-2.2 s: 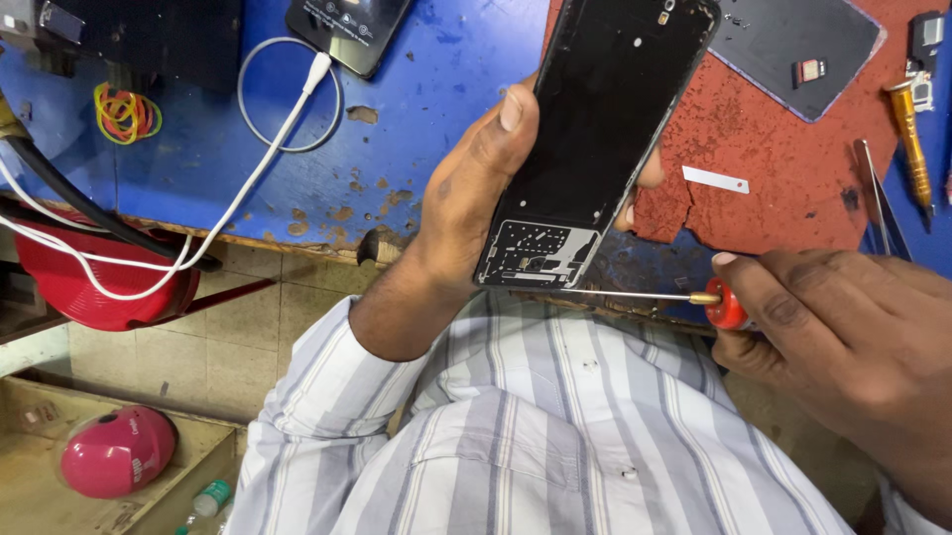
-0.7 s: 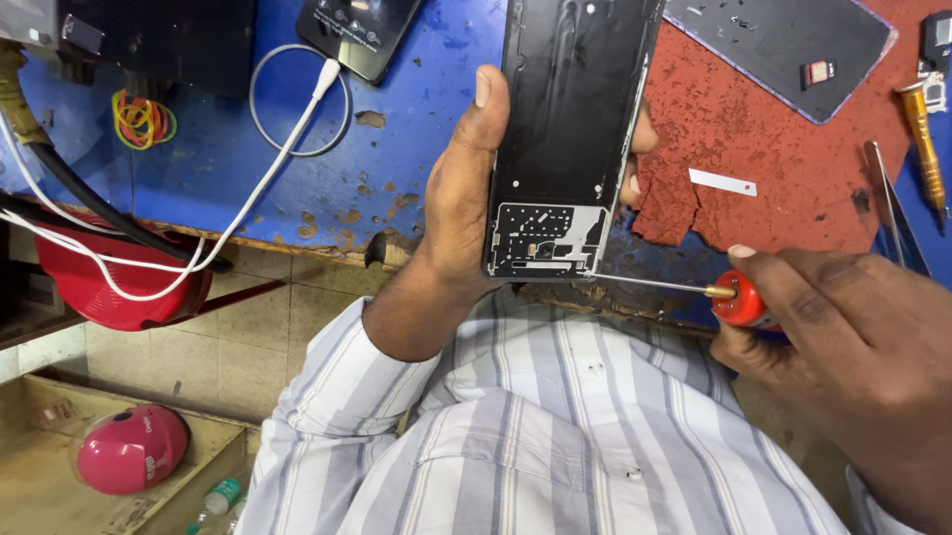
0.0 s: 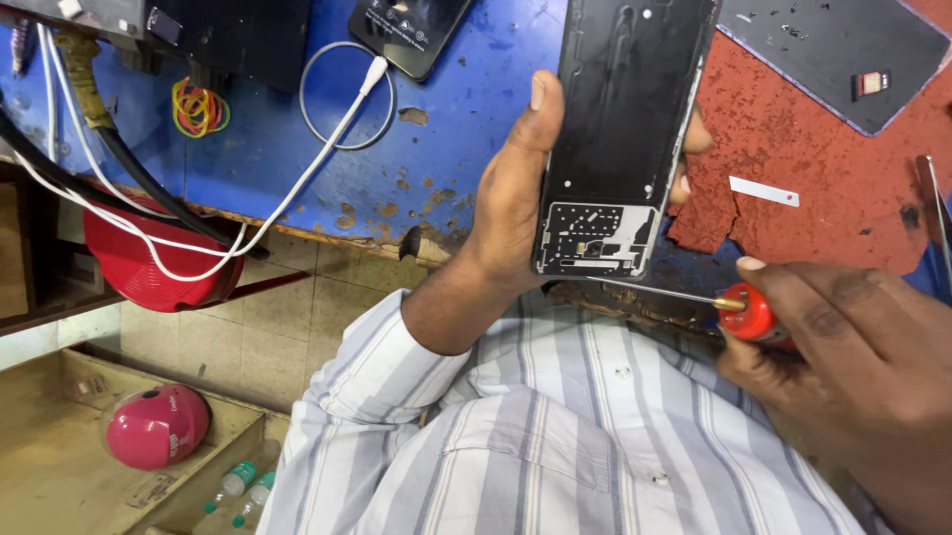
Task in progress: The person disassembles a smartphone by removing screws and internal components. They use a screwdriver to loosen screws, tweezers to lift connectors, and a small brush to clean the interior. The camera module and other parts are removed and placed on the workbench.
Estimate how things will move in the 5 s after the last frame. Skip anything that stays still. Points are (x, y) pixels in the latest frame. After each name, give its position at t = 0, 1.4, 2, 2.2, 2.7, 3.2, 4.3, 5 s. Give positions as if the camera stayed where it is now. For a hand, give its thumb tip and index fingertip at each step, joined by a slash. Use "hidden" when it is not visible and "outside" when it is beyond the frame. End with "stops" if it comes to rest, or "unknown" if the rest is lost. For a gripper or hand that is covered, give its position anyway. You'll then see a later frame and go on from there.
black smartphone frame: (625, 126) (634, 139) (567, 131) (592, 137) (615, 150) (619, 158) stops
red electric rotary tool: (763, 321) (709, 314) (948, 227) (951, 230) outside stops
left hand: (528, 75)/(666, 109) (553, 92)/(673, 128) (485, 96)/(614, 113) (505, 102)/(634, 128) (531, 104)/(655, 128) (538, 105)/(657, 138) (543, 105)/(655, 140) (544, 110)/(651, 149)
right hand: (741, 307)/(750, 265) (693, 319)/(711, 269) (872, 235)/outside (866, 255)/(937, 191) (793, 208)/(801, 204) (762, 196)/(778, 190) (590, 265)/(589, 239) (573, 290)/(558, 258)

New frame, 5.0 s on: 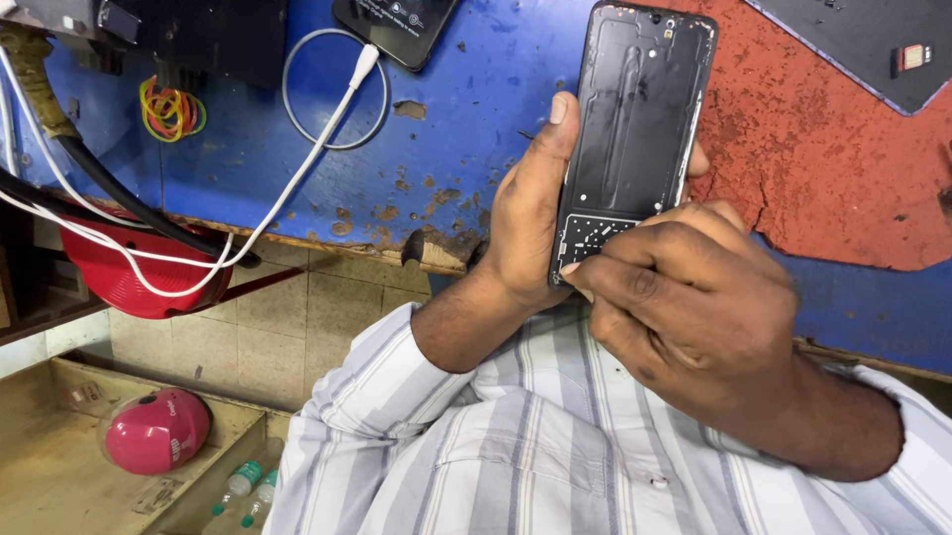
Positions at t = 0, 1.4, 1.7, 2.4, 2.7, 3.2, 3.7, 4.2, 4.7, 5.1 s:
black smartphone frame: (634, 146) (644, 158) (646, 159) (760, 189) (742, 192) (736, 196) (724, 207) (755, 204) (789, 210) (778, 219)
thin metal blade: hidden hidden hidden hidden hidden hidden (864, 124) (870, 320) (888, 306) (903, 194)
left hand: (550, 97)/(666, 135) (569, 105)/(669, 156) (584, 93)/(691, 139) (675, 286)/(652, 73) (661, 270)/(648, 94) (654, 257)/(632, 112) (691, 319)/(692, 108) (798, 283)/(778, 81) (813, 275)/(820, 102) (813, 280)/(836, 108)
right hand: (589, 290)/(573, 259) (605, 310)/(585, 278) (755, 220)/(759, 197) (902, 210)/(901, 202) (871, 231)/(872, 210) (688, 157)/(706, 145) (853, 168)/(870, 163) (810, 315)/(835, 282) (821, 312)/(853, 273) (819, 251)/(878, 181)

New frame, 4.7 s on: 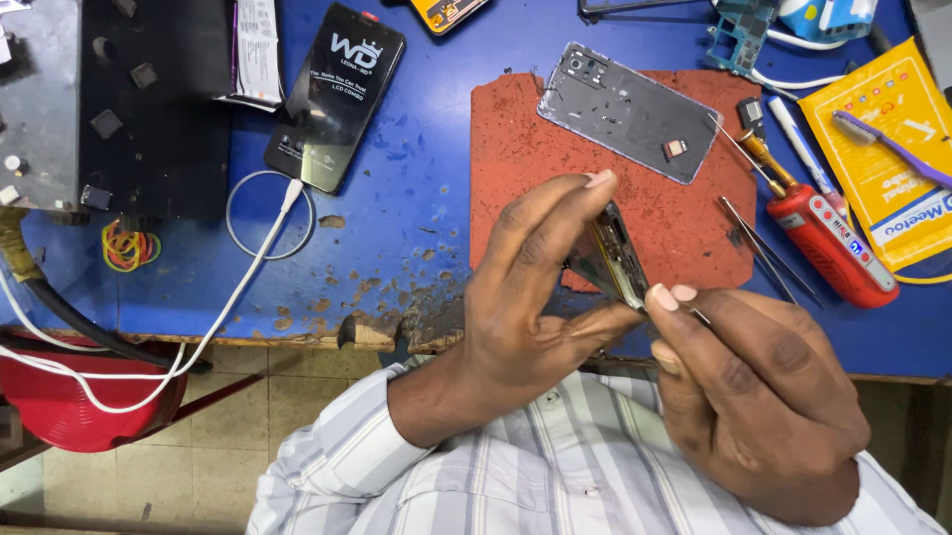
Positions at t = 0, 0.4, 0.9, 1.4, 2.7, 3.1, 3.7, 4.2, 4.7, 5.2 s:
black smartphone frame: (610, 256) (606, 263) (608, 265) (603, 259) (566, 248) (571, 233) (609, 250) (590, 280) (604, 267) (592, 270)
thin metal blade: (695, 314) (662, 236) (667, 211) (682, 310) (617, 238) (649, 172) (701, 204) (663, 241) (664, 208) (642, 215)
left hand: (649, 300)/(595, 185) (652, 304)/(606, 188) (652, 304)/(608, 190) (644, 312)/(588, 186) (626, 301)/(559, 187) (532, 286)/(516, 103) (503, 265)/(524, 261) (525, 218)/(486, 289) (512, 318)/(524, 177) (545, 338)/(544, 189)
right hand: (664, 327)/(666, 294) (633, 281)/(644, 230) (636, 258)/(647, 204) (650, 321)/(650, 283) (607, 271)/(613, 228) (579, 315)/(632, 177) (610, 291)/(667, 201) (601, 319)/(632, 232) (610, 318)/(634, 214) (579, 332)/(616, 222)

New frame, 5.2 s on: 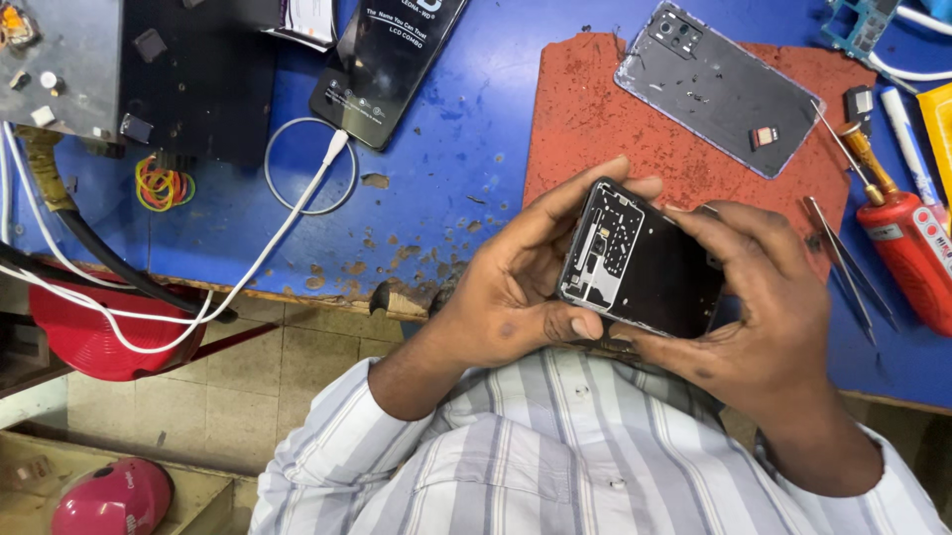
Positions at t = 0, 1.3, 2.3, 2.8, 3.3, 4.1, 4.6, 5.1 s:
black smartphone frame: (647, 265) (605, 330) (636, 329) (635, 340) (645, 342) (560, 263) (569, 298) (526, 236)
thin metal blade: (710, 210) (698, 218) (711, 222) (723, 225) (715, 222) (695, 226) (711, 227) hidden
left hand: (595, 334)/(606, 169) (553, 363)/(600, 303) (595, 402)/(620, 301) (608, 406)/(629, 298) (601, 401)/(633, 297) (460, 206)/(552, 153) (490, 213)/(589, 180) (412, 155)/(511, 113)
right hand: (618, 326)/(679, 214) (669, 317)/(662, 295) (657, 349)/(703, 335) (648, 376)/(704, 359) (679, 344)/(724, 332) (710, 247)/(729, 232) (722, 225)/(720, 216) (683, 212)/(704, 194)

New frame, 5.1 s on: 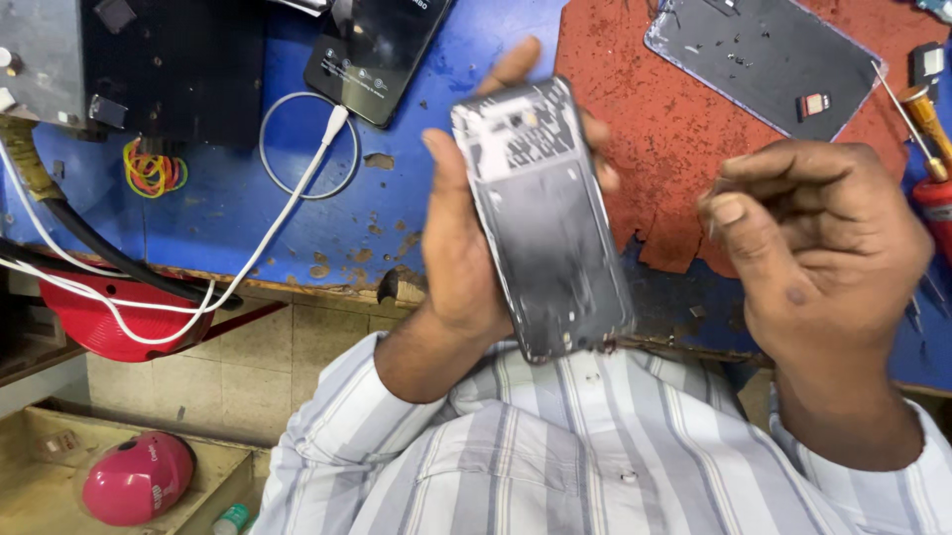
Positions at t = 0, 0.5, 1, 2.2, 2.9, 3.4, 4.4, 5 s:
black smartphone frame: (543, 220) (506, 141) (533, 219) (604, 317) (579, 324) (581, 326) (591, 319) (602, 323)
black and silver motherboard cover plate: hidden (596, 267) (744, 158) (742, 142) stops
left hand: (419, 133)/(526, 83) (355, 102)/(424, 5) (407, 143)/(534, 70) (572, 182)/(668, 156) (566, 190)/(657, 171) (566, 194)/(655, 174) (560, 205)/(649, 176) (561, 208)/(646, 183)
right hand: (717, 193)/(742, 172) (631, 277)/(634, 272) (780, 170)/(818, 151) (698, 256)/(722, 232) (616, 232)/(628, 208) (604, 235)/(624, 211) (629, 224)/(660, 208) (596, 227)/(624, 212)

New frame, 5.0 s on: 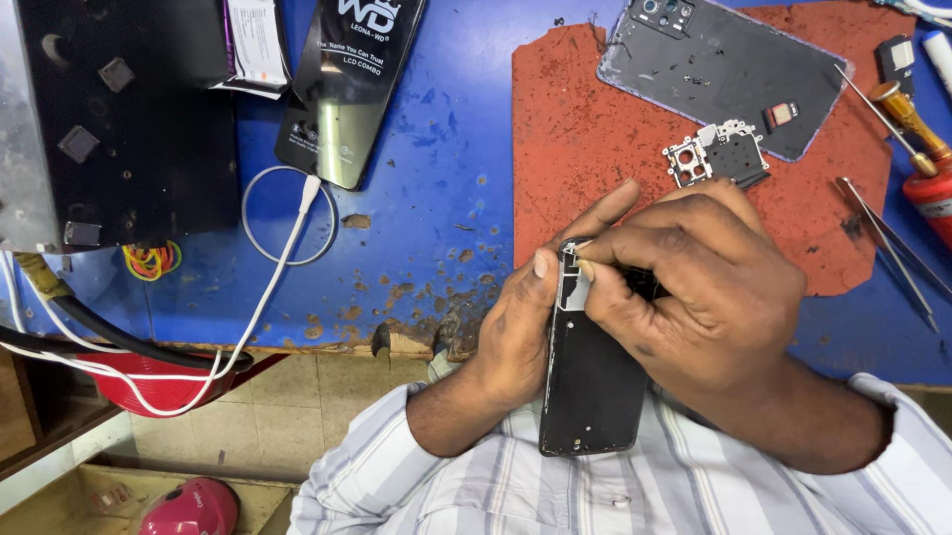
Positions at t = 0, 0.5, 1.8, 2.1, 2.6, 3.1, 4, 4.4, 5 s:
black smartphone frame: (598, 354) (596, 351) (595, 354) (594, 354) (597, 355) (622, 321) (616, 310) (621, 311) (622, 304)
left hand: (539, 246)/(629, 204) (537, 251)/(626, 215) (536, 265)/(613, 208) (536, 269)/(612, 214) (538, 278)/(615, 217) (535, 309)/(591, 196) (541, 306)/(593, 203) (542, 310)/(594, 205) (546, 319)/(607, 237)
right hand: (577, 260)/(602, 243) (563, 259)/(600, 242) (568, 270)/(600, 258) (560, 267)/(604, 254) (578, 268)/(615, 266) (596, 278)/(602, 258) (560, 285)/(591, 262) (564, 295)/(590, 274) (576, 273)/(609, 263)

